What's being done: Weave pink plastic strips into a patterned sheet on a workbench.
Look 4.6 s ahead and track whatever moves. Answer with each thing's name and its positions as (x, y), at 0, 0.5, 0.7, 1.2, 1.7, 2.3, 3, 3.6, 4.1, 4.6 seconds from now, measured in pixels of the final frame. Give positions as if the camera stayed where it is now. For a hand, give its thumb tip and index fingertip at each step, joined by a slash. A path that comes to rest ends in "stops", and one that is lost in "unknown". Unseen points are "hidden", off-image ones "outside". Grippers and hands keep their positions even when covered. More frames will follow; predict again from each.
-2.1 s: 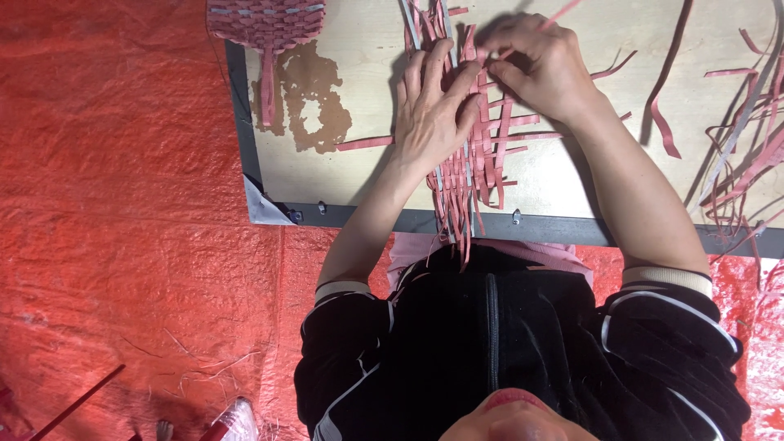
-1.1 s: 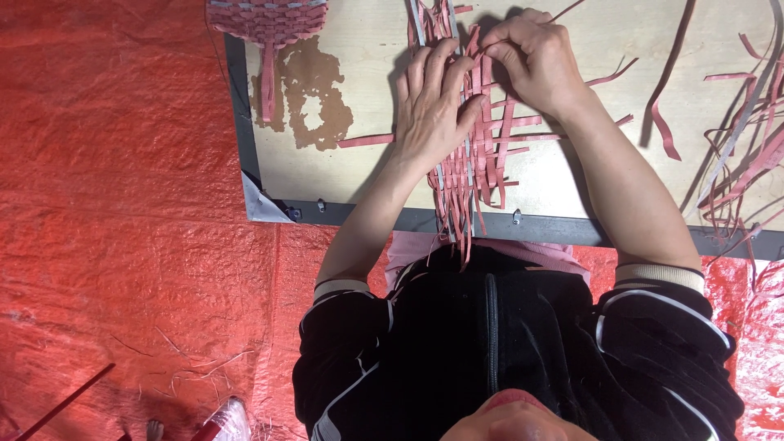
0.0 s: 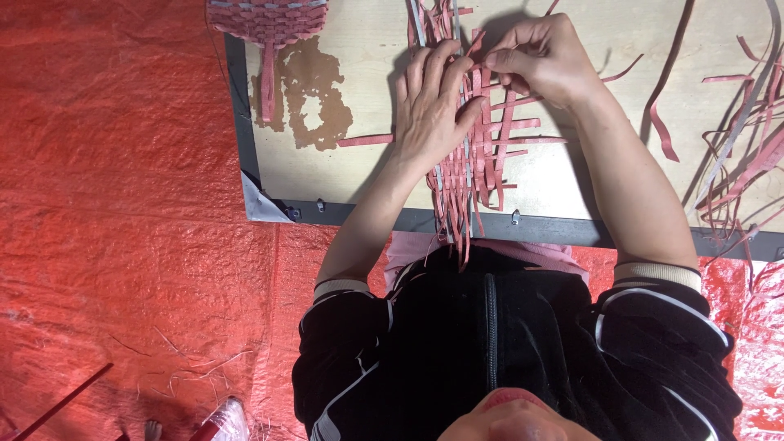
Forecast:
pink plastic weaving strip: (544, 17) (540, 20) (545, 20) (549, 29) (550, 32) (553, 26) (563, 42) (557, 49) (554, 51) (556, 58)
left hand: (480, 102)/(467, 61) (484, 99)/(464, 56) (485, 99)/(465, 57) (485, 96)/(467, 64) (483, 97)/(458, 63) (481, 95)/(461, 71) (478, 99)/(461, 78) (475, 99)/(468, 69) (417, 59)/(422, 45) (442, 135)/(415, 98)
right hand: (482, 58)/(489, 65) (489, 47)/(484, 72) (489, 37)/(488, 66) (498, 53)/(493, 79) (501, 73)/(491, 71) (494, 71)/(482, 70) (483, 76)/(483, 77) (481, 81)/(474, 58) (469, 93)/(472, 63) (469, 107)/(476, 73)

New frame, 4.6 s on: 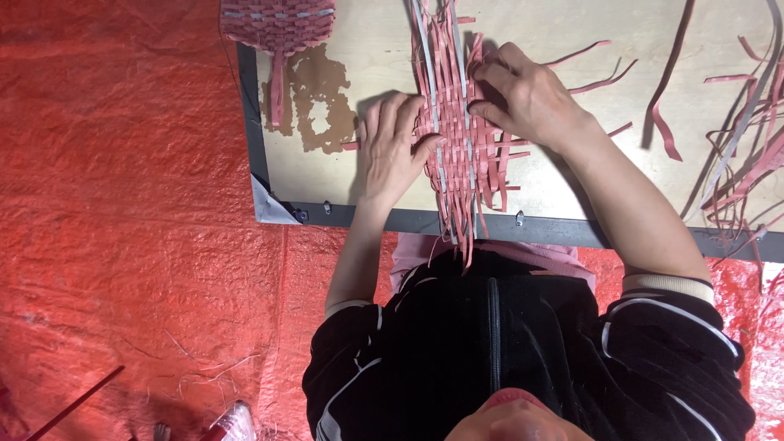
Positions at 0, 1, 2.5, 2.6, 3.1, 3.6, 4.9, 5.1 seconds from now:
left hand: (445, 138)/(418, 101) (446, 130)/(421, 90) (444, 120)/(435, 85) (456, 112)/(450, 84) (469, 110)/(449, 83) (467, 109)/(449, 88) (437, 114)/(447, 86) (441, 112)/(448, 90)
right hand: (472, 110)/(479, 76) (474, 105)/(474, 79) (473, 125)/(482, 78) (473, 124)/(483, 75) (475, 128)/(481, 75) (475, 126)/(483, 78) (466, 126)/(474, 75) (465, 127)/(476, 76)

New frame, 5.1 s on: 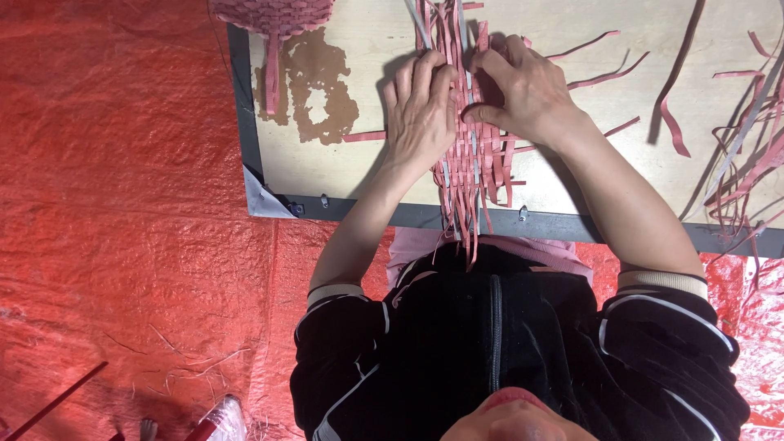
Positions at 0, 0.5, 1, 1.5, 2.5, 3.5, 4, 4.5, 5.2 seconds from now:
pink plastic weaving strip: (565, 54) (563, 53) (565, 52) (582, 41) (593, 41) (554, 40) (573, 48) (572, 39) (545, 27)
left hand: (442, 101)/(450, 78) (441, 104)/(451, 81) (434, 107)/(450, 83) (436, 106)/(453, 82) (463, 105)/(458, 84) (468, 110)/(460, 88) (464, 108)/(462, 90) (466, 107)/(460, 76) (476, 106)/(472, 58)
right hand: (466, 117)/(479, 64) (473, 117)/(476, 74) (493, 109)/(495, 87) (515, 70)/(509, 65) (534, 62)/(512, 57) (497, 107)/(504, 99) (508, 103)/(499, 68) (503, 104)/(498, 58) (509, 96)/(500, 74)

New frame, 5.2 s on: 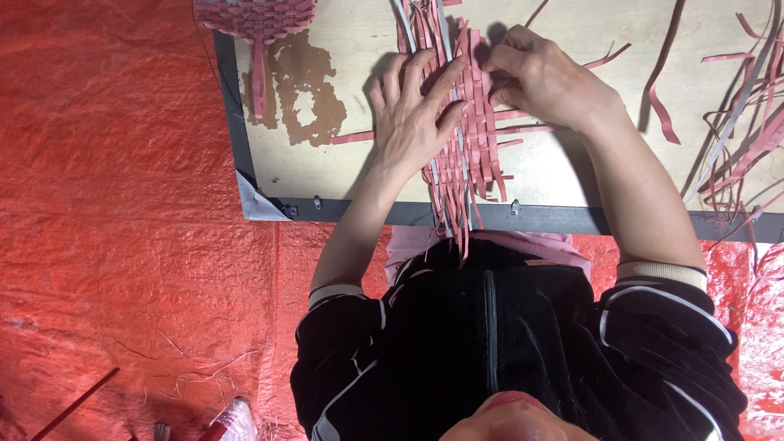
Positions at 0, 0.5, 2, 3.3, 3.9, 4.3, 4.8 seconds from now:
left hand: (466, 103)/(458, 56) (465, 103)/(459, 56) (468, 100)/(450, 68) (370, 73)/(370, 48) (411, 102)/(426, 81) (379, 104)/(406, 85) (377, 117)/(408, 89)
right hand: (498, 92)/(488, 71) (491, 96)/(484, 68) (497, 95)/(467, 67) (489, 92)/(478, 79) (490, 95)/(475, 70) (489, 100)/(475, 76) (490, 96)/(477, 67)

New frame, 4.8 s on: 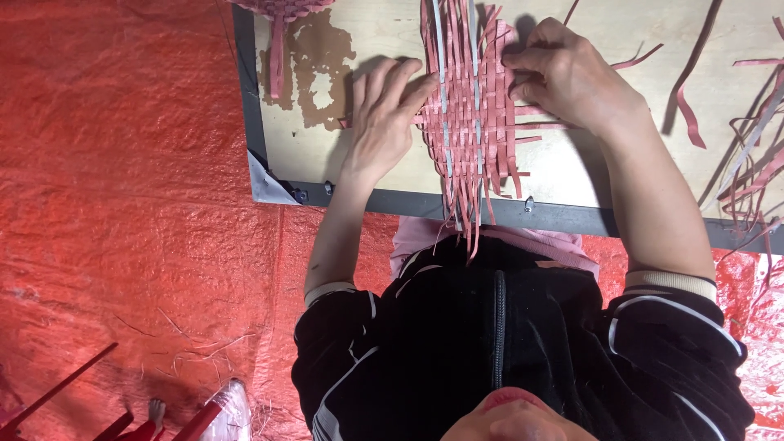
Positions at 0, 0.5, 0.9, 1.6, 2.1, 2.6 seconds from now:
pink plastic weaving strip: (568, 16) (571, 14) (575, 9) (576, 7) (580, 7) (581, 2)
left hand: (397, 106)/(432, 78) (399, 86)/(427, 57) (469, 75)/(488, 56) (476, 78)/(498, 49) (480, 78)/(500, 49) (488, 55)/(502, 31)
right hand: (516, 90)/(504, 59) (516, 92)/(507, 64) (517, 89)/(506, 55) (518, 90)/(509, 54) (531, 53)/(516, 46) (522, 48)/(509, 46)

